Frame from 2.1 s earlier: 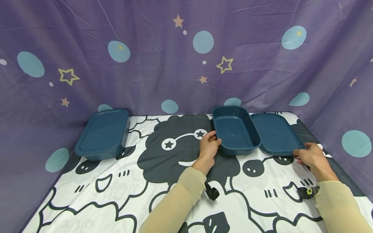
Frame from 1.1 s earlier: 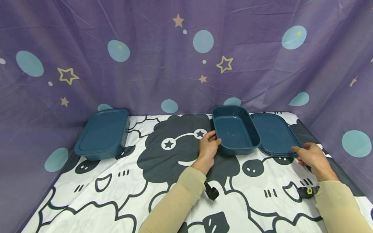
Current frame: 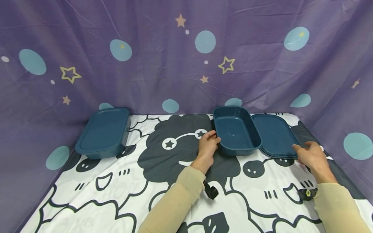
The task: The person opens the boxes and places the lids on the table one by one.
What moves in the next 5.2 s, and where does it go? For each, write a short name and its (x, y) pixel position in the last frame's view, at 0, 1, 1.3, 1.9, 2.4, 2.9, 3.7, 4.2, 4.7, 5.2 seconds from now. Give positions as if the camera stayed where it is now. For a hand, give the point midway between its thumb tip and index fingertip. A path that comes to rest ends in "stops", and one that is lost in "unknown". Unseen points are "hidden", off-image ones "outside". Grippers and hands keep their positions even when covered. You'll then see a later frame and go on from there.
left hand: (214, 134) (197, 129) (191, 128) (178, 125) (166, 125) (154, 127) (134, 131) (127, 134) (119, 137) (112, 141)
right hand: (298, 144) (278, 132) (269, 129) (249, 118) (233, 114) (216, 113) (189, 119) (177, 124) (169, 127) (160, 131)

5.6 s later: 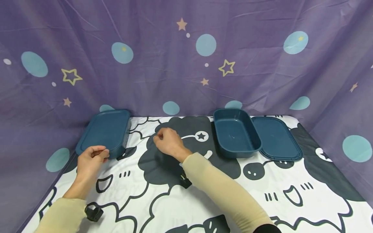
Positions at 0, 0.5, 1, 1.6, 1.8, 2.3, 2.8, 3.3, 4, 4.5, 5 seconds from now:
teal plastic box with lid: (105, 134) (105, 134) (105, 134) (105, 134) (105, 134) (105, 134) (105, 134) (106, 135) (110, 135) (115, 134) (119, 134)
left hand: (103, 148) (92, 152) (79, 155) (76, 153) (76, 152) (76, 150) (76, 149) (78, 149) (83, 150) (88, 150) (92, 149)
right hand: (152, 137) (139, 145) (126, 148) (115, 148) (115, 148) (115, 144) (115, 144) (117, 144) (122, 144) (127, 144) (131, 144)

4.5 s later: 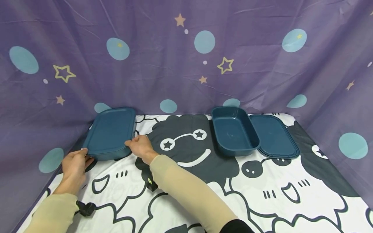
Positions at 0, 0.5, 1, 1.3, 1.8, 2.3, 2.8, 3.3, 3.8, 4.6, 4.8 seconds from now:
teal plastic box with lid: (111, 133) (115, 133) (117, 133) (120, 133) (122, 133) (125, 133) (128, 134) (130, 134) (133, 134) (136, 133) (137, 134)
left hand: (83, 149) (87, 149) (89, 149) (91, 149) (94, 149) (97, 149) (100, 149) (102, 148) (106, 148) (109, 148) (110, 148)
right hand: (124, 143) (128, 143) (131, 145) (132, 144) (135, 145) (138, 145) (141, 145) (143, 145) (146, 145) (150, 144) (151, 144)

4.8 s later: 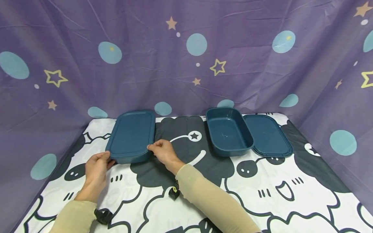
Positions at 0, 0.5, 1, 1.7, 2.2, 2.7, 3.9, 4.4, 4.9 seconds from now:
teal plastic box with lid: (132, 137) (134, 136) (136, 136) (139, 136) (141, 136) (142, 136) (148, 135) (151, 135) (154, 135)
left hand: (105, 152) (107, 152) (109, 151) (113, 151) (114, 151) (117, 150) (124, 149) (127, 150) (130, 150)
right hand: (146, 147) (148, 147) (150, 147) (152, 147) (155, 147) (157, 147) (163, 146) (166, 146) (169, 146)

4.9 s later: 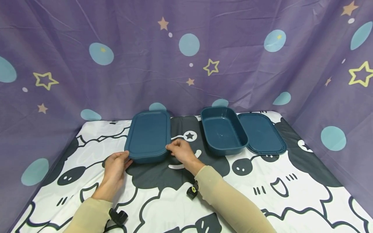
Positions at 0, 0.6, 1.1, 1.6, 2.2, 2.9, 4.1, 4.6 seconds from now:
teal plastic box with lid: (149, 136) (153, 135) (156, 135) (159, 134) (161, 134) (165, 134) (169, 134) (170, 133)
left hand: (124, 152) (130, 150) (132, 150) (134, 150) (139, 150) (143, 149) (145, 146) (145, 141)
right hand: (164, 147) (168, 146) (171, 147) (174, 146) (177, 146) (181, 145) (185, 141) (184, 137)

